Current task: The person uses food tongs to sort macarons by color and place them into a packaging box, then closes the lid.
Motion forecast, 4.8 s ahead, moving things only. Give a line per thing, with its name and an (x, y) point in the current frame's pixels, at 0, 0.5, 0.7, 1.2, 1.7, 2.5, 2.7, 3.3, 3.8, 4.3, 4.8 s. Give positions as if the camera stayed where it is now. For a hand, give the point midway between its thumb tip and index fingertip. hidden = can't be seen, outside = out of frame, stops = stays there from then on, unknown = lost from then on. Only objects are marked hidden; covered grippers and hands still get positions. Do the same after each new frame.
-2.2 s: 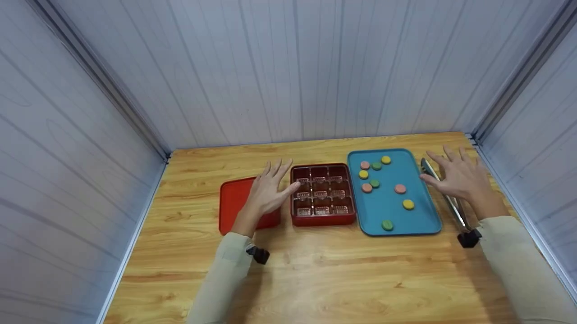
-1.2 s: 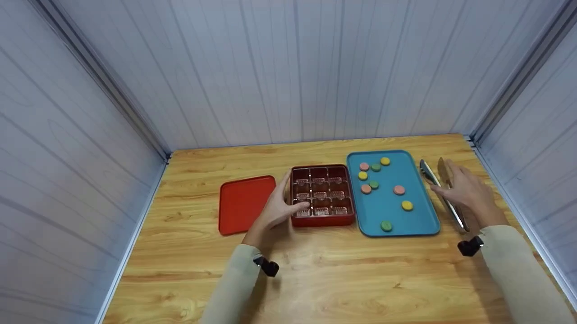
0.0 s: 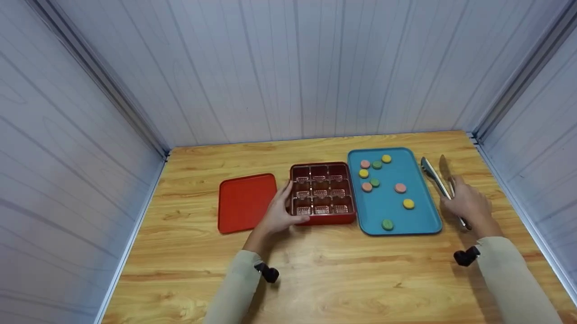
metal food tongs: (446, 191) (448, 185) (448, 184) (453, 178) (449, 173) (422, 164) (417, 163) (409, 164) (409, 164) (410, 159) (399, 154)
yellow macaron: (387, 158) (387, 158) (387, 158) (387, 158) (387, 158) (387, 158) (387, 158) (387, 158) (386, 157) (387, 153) (374, 146)
right hand: (446, 185) (446, 177) (447, 176) (450, 175) (448, 172) (422, 164) (417, 163) (410, 163) (409, 164) (410, 160) (398, 155)

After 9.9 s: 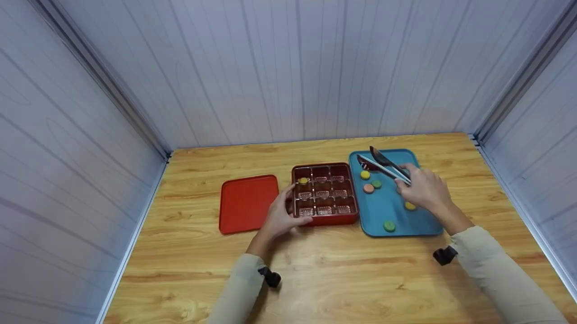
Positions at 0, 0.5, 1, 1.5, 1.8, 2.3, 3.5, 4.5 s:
metal food tongs: (392, 170) (390, 175) (387, 181) (387, 181) (387, 181) (388, 178) (381, 169) (353, 171)
yellow macaron: (365, 175) (365, 175) (365, 175) (364, 175) (365, 175) (366, 171) (356, 162) (327, 168)
right hand: (395, 171) (393, 178) (390, 181) (388, 182) (389, 182) (390, 179) (384, 172) (355, 175)

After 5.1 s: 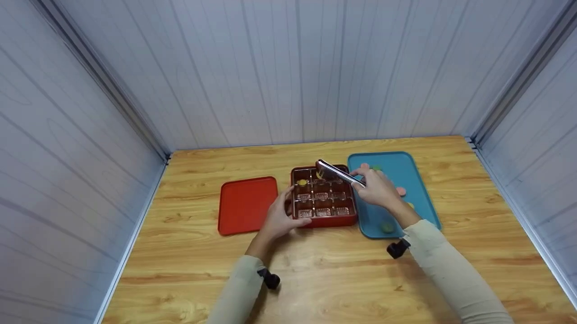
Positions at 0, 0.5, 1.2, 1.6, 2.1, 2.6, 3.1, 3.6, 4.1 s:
metal food tongs: (344, 176) (343, 176) (345, 180) (351, 178) (367, 180) (386, 183) (407, 183) (418, 194) (434, 199)
right hand: (347, 178) (344, 178) (347, 183) (354, 182) (372, 185) (391, 187) (413, 189) (423, 198) (439, 203)

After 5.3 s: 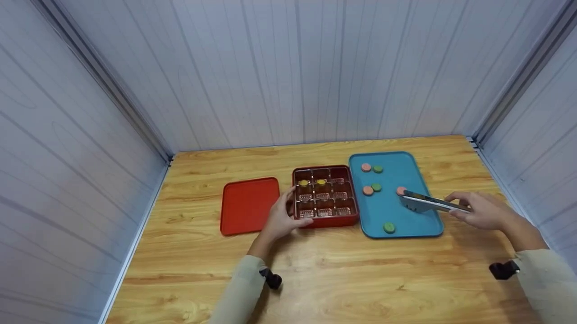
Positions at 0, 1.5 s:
metal food tongs: (437, 203) (413, 181)
yellow macaron: (411, 205) (387, 180)
right hand: (442, 207) (418, 185)

